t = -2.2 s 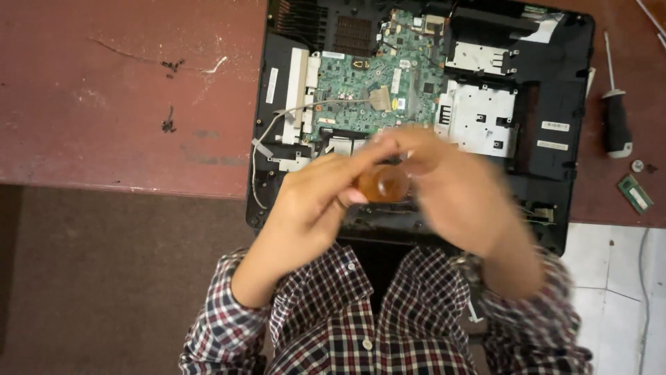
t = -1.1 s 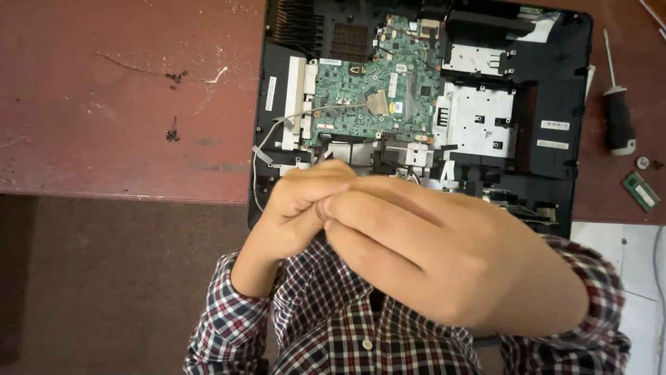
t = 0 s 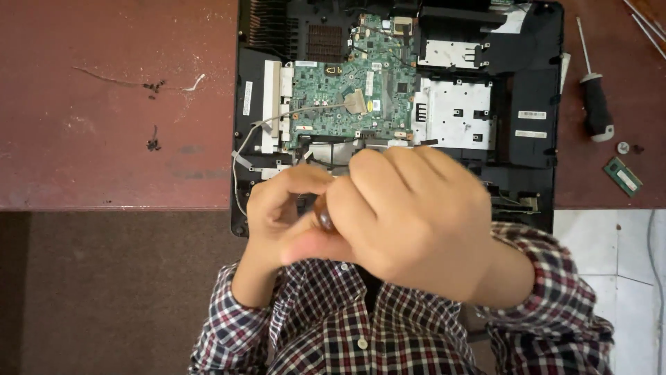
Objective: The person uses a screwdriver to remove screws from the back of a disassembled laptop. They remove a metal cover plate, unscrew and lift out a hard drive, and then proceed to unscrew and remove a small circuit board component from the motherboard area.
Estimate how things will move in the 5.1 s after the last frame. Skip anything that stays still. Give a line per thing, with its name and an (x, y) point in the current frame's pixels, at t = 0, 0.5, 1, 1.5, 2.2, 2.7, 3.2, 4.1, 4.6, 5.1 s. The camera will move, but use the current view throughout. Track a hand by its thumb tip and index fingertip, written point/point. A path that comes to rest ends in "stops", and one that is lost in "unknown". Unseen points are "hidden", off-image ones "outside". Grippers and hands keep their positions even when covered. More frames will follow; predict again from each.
long screwdriver with orange handle: (324, 214) (328, 204) (573, 216) outside outside outside outside outside (512, 212) (491, 209)
tiny black screw: hidden hidden hidden hidden outside outside outside hidden hidden (351, 178)
left hand: (319, 226)/(327, 192) (330, 217)/(331, 202) (386, 227)/(380, 228) (374, 187)/(373, 170) (391, 194)/(393, 186) (390, 197)/(394, 188) (391, 200)/(393, 190) (413, 206)/(416, 198) (395, 196)/(394, 174) (342, 195)/(340, 191)
right hand: (292, 269)/(353, 199) (309, 253)/(333, 195) (390, 247)/(391, 203) outside outside outside outside outside (597, 235)/(561, 219) (578, 228)/(544, 212)

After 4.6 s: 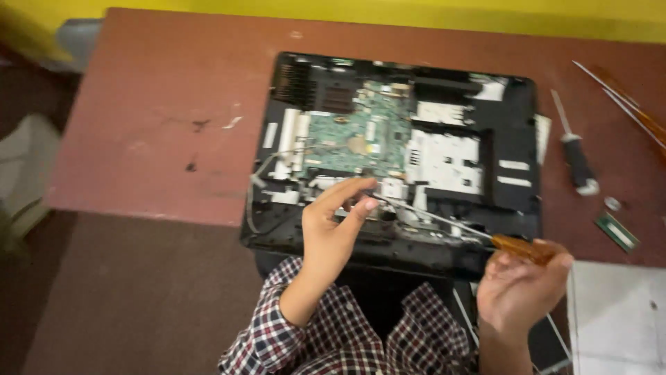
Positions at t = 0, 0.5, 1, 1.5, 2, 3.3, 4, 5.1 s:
long screwdriver with orange handle: (492, 240) (470, 232) (455, 224) (464, 236) (462, 242) (465, 250) (468, 246) (459, 172)
tiny black screw: hidden (349, 201) (329, 213) (334, 220) (327, 217) hidden hidden (381, 205)
left hand: (374, 199)/(377, 185) (334, 201)/(332, 196) (318, 213)/(318, 206) (327, 220)/(332, 212) (320, 213)/(325, 208) (334, 220)/(333, 216) (340, 227)/(353, 197) (388, 242)/(370, 207)
right hand: (567, 260)/(538, 248) (543, 248)/(518, 238) (531, 229)/(501, 218) (540, 245)/(510, 230) (541, 252)/(516, 239) (442, 247)/(422, 240) (452, 237)/(428, 236) (430, 173)/(412, 192)

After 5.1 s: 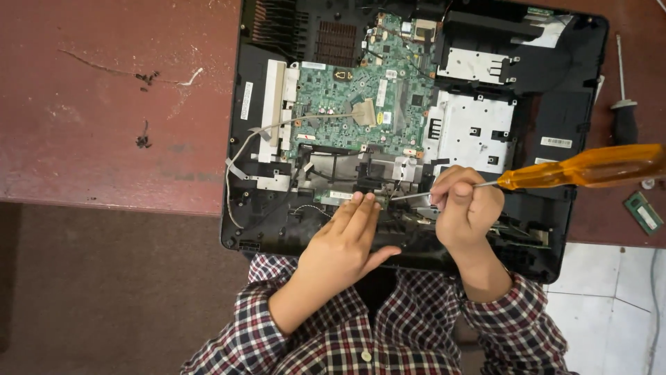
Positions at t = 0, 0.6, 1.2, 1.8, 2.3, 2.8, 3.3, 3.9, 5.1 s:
long screwdriver with orange handle: (499, 182) (491, 182) (427, 226) (460, 252) (464, 257) (451, 256) (465, 269) (452, 265) (461, 271)
left hand: (397, 249)/(377, 206) (395, 246)/(376, 206) (388, 237)/(388, 202) (448, 241)/(475, 196) (444, 251)/(471, 193) (432, 232)/(466, 226) (444, 258)/(473, 251) (441, 249)/(471, 244) (435, 268)/(450, 224)
right hand: (463, 184)/(431, 194) (454, 185)/(426, 195) (396, 210)/(419, 228) (518, 254)/(481, 255) (494, 324)/(506, 224) (508, 312)/(474, 278) (521, 313)/(489, 286) (492, 328)/(484, 296) (437, 306)/(523, 283)

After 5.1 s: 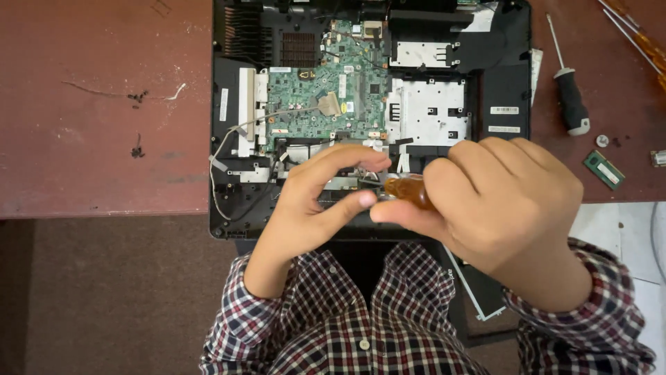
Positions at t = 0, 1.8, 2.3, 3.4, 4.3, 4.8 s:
long screwdriver with orange handle: (393, 187) outside (614, 187) (388, 56) (373, 80) (373, 80)
green RAM module: (603, 170) (603, 170) (594, 171) (299, 67) (328, 91) (342, 103)
left hand: (377, 194)/(387, 159) (350, 201)/(346, 188) (363, 200)/(350, 187) (291, 66)/(291, 74) (253, 83)/(242, 74) (339, 98)/(335, 77)
right hand: (373, 215)/(448, 193) outside (604, 188)/(617, 176) (352, 86)/(380, 92) (365, 116)/(376, 108) (368, 114)/(377, 107)

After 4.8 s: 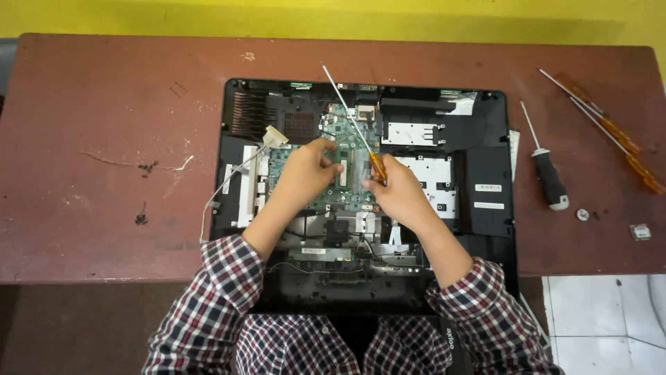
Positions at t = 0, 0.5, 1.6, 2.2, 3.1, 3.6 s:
long screwdriver with orange handle: (371, 154) (372, 156) (380, 157) (615, 228) (347, 173) (318, 174)
silver coin cell battery: (582, 215) (582, 215) (582, 215) (582, 215) (407, 174) (305, 150)
left hand: (340, 170)/(336, 150) (342, 169)/(340, 150) (340, 173)/(336, 175) (328, 239)/(317, 202) (239, 254)/(211, 228) (233, 248)/(210, 225)
right hand: (366, 184)/(375, 177) (368, 184)/(376, 180) (366, 176)/(383, 170) (604, 231)/(614, 215) (352, 176)/(343, 166) (330, 153)/(307, 152)

